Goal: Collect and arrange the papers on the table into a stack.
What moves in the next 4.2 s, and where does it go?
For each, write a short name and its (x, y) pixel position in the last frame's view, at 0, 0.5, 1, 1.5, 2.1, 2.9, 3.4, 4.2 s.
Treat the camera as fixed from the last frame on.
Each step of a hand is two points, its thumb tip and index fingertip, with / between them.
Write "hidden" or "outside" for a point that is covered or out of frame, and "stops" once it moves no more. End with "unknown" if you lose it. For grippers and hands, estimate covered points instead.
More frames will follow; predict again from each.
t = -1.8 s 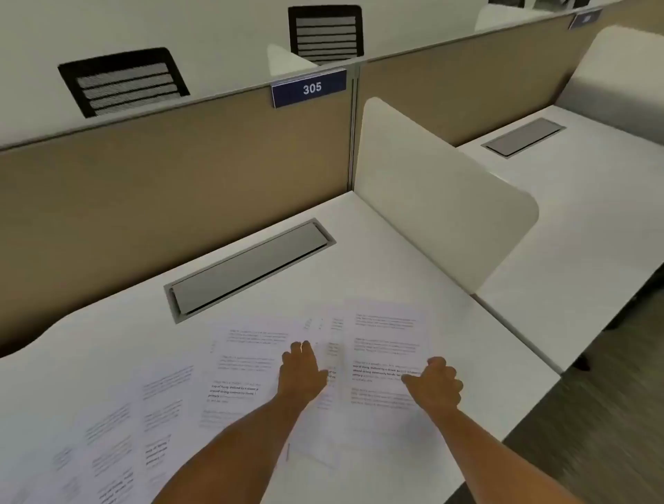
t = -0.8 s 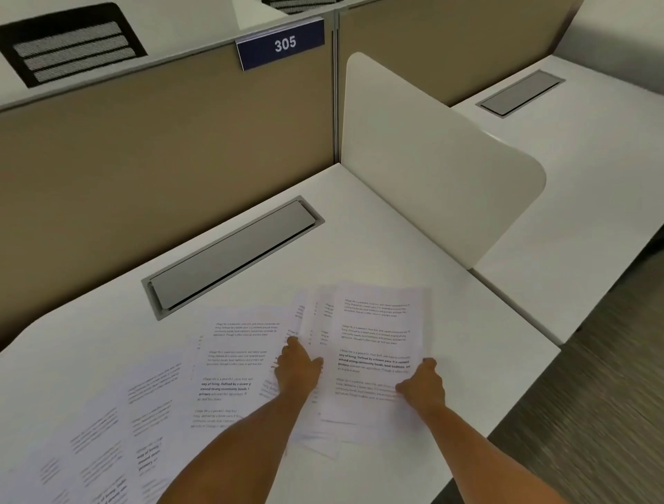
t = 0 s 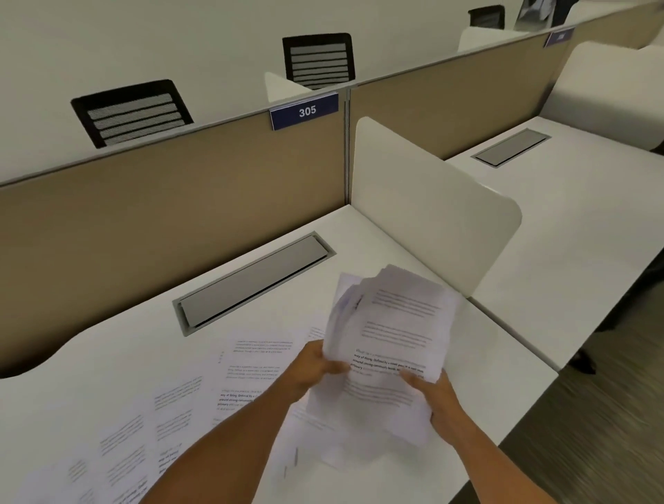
stack of printed white papers: (387, 353) (346, 354) (328, 385) (317, 388) (312, 389) (253, 391) (256, 394) (255, 397)
left hand: (350, 368)/(348, 350) (313, 343)/(306, 328) (305, 387)/(296, 374) (299, 390)/(282, 382) (291, 404)/(289, 388) (223, 407)/(219, 398) (225, 404)/(213, 402) (227, 407)/(220, 401)
right hand: (399, 373)/(409, 355) (364, 366)/(369, 347) (347, 391)/(345, 389) (339, 386)/(351, 372) (334, 390)/(326, 382) (281, 383)/(274, 372) (284, 381)/(288, 372) (272, 385)/(279, 384)

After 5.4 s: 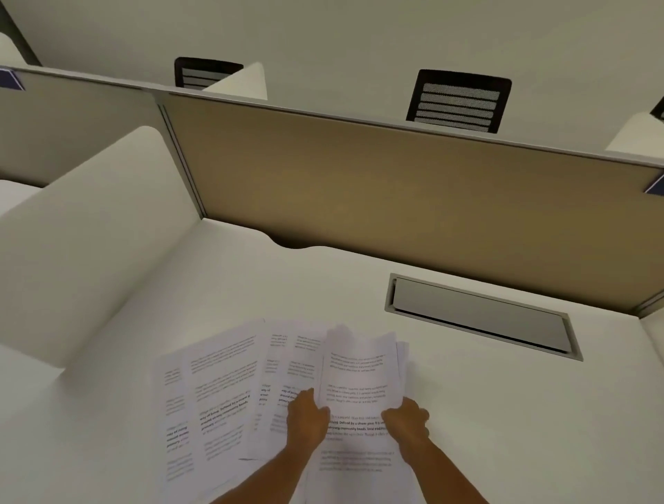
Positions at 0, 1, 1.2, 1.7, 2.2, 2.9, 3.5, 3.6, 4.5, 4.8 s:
stack of printed white papers: (359, 414) (357, 420) (347, 420) (318, 395) (310, 394) (310, 395) (302, 389) (295, 387) (224, 406) (226, 414)
left hand: (325, 410)/(321, 396) (332, 415)/(325, 392) (321, 424)/(316, 392) (290, 380)/(281, 361) (275, 389)/(270, 379) (280, 391)/(265, 381) (281, 399)/(279, 379) (272, 396)/(271, 375) (185, 410)/(176, 406) (187, 410)/(171, 416)
right hand: (390, 417)/(395, 409) (385, 427)/(390, 409) (378, 429)/(378, 411) (350, 381)/(351, 365) (329, 383)/(330, 377) (332, 389)/(351, 371) (323, 364)/(350, 364) (328, 366)/(348, 359) (251, 388)/(249, 375) (252, 385)/(265, 372)

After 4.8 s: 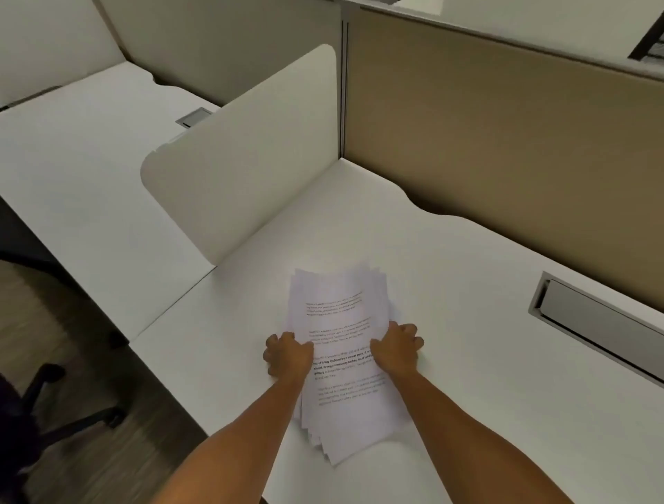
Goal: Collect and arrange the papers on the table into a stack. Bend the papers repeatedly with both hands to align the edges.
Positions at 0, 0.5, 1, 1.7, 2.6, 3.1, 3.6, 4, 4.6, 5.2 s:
stack of printed white papers: (344, 358) (349, 355) (365, 362) (547, 464) outside outside outside outside outside outside
left hand: (312, 341)/(296, 340) (322, 343)/(308, 336) (338, 354)/(334, 335) (485, 455)/(490, 408) (547, 502)/(535, 449) outside/(533, 447) outside/(535, 466) (531, 501)/(539, 466) outside/(534, 469) outside/(516, 477)
right hand: (375, 342)/(387, 333) (377, 342)/(396, 329) (387, 360)/(392, 345) (594, 500)/(602, 465) outside outside outside outside outside outside

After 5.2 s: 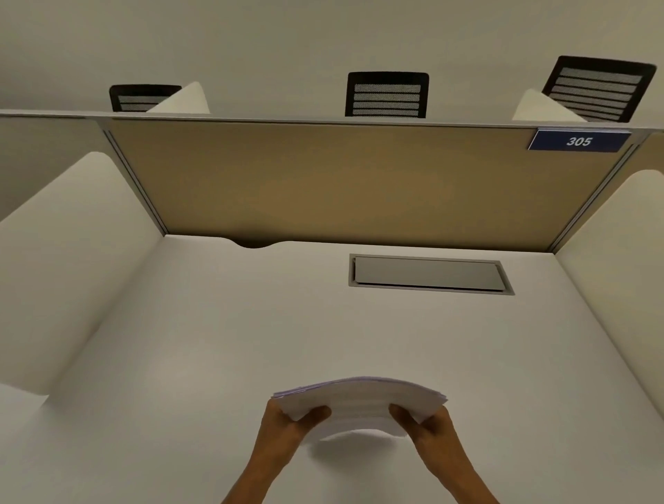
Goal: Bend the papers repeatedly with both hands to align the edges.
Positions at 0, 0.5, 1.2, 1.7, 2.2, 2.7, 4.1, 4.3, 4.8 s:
stack of printed white papers: (359, 406) (354, 402) (377, 426) (358, 418) (352, 426) (352, 428) (357, 425) (363, 419) (353, 424)
left hand: (329, 412)/(322, 387) (304, 384)/(282, 337) (324, 400)/(327, 391) (308, 423)/(296, 408) (301, 432)/(298, 419) (297, 434)/(298, 423) (303, 444)/(307, 429) (301, 440)/(307, 433) (295, 433)/(292, 419)
right hand: (390, 406)/(389, 390) (394, 404)/(393, 424) (441, 423)/(445, 431) (410, 421)/(409, 416) (406, 428)/(404, 416) (409, 428)/(403, 418) (408, 442)/(408, 442) (415, 434)/(412, 428) (410, 433)/(412, 437)

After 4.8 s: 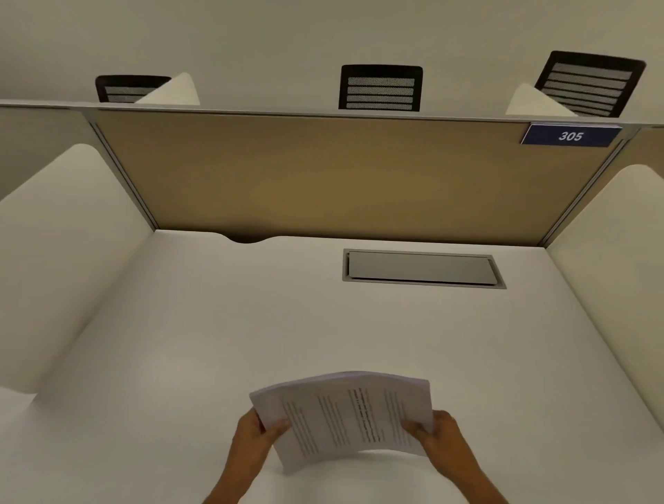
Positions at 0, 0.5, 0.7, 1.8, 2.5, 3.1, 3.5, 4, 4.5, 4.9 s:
stack of printed white papers: (348, 418) (371, 405) (373, 396) (356, 394) (352, 400) (348, 392) (361, 396) (356, 400) (341, 401) (338, 390)
left hand: (289, 428)/(286, 414) (342, 395)/(345, 362) (345, 374)/(349, 370) (327, 389)/(326, 371) (322, 391)/(324, 379) (323, 397)/(321, 389) (310, 366)/(293, 309) (309, 378)/(319, 376) (286, 389)/(291, 384) (285, 393)/(292, 387)
right hand: (404, 425)/(406, 429) (402, 372)/(388, 367) (392, 366)/(382, 363) (391, 387)/(381, 383) (383, 402)/(375, 395) (381, 400)/(373, 397) (393, 381)/(389, 392) (409, 401)/(410, 411) (405, 403)/(396, 399) (402, 397)/(390, 394)

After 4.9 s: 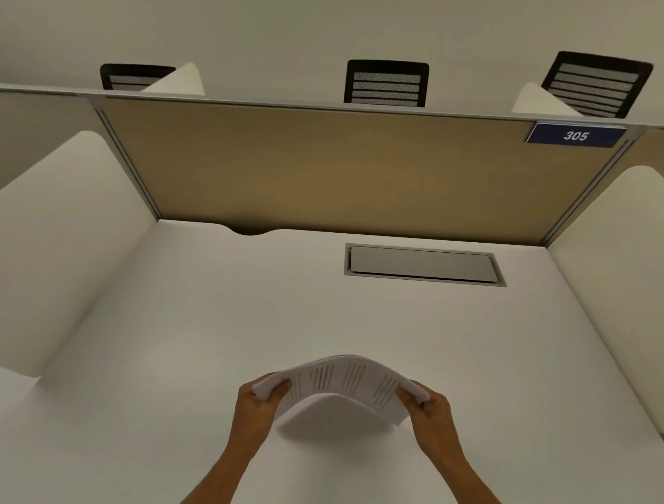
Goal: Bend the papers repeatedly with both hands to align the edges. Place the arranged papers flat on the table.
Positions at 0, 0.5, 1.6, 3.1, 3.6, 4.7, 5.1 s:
stack of printed white papers: (339, 379) (340, 389) (342, 407) (276, 339) (237, 330) (171, 281) (170, 276)
left hand: (287, 381)/(295, 374) (288, 394)/(293, 386) (289, 412)/(286, 398) (242, 359)/(244, 355) (200, 343)/(204, 339) (142, 288)/(134, 273) (144, 280)/(139, 267)
right hand: (402, 387)/(390, 384) (402, 399)/(394, 401) (399, 414)/(392, 403) (330, 345)/(317, 352) (284, 358)/(284, 351) (198, 296)/(211, 276) (193, 288)/(206, 272)

